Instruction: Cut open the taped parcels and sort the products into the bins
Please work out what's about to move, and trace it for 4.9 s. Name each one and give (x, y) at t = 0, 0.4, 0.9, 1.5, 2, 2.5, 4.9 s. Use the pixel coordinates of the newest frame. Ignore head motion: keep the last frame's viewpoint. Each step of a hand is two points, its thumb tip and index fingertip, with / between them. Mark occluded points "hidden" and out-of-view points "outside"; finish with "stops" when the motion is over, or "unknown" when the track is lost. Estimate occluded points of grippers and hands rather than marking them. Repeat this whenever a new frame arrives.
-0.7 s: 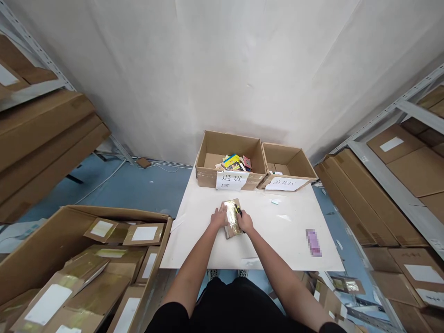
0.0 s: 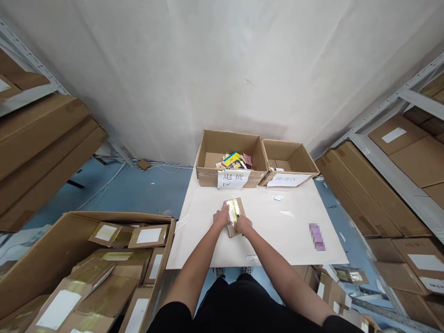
small taped cardboard parcel: (234, 216) (236, 216) (239, 215) (241, 216) (249, 220) (250, 222) (246, 220)
black and yellow utility knife: (239, 219) (251, 241) (259, 213) (270, 224) (280, 229) stops
left hand: (234, 224)/(229, 205) (232, 225)/(229, 205) (235, 226)/(230, 208) (238, 223)/(233, 216) (248, 229)/(244, 220) (253, 230)/(248, 220) (242, 225)/(236, 217)
right hand: (234, 227)/(236, 222) (246, 239)/(248, 239) (249, 216)/(257, 216) (271, 216)/(271, 221) (284, 227)/(283, 226) (261, 225)/(262, 218) (248, 218)/(254, 211)

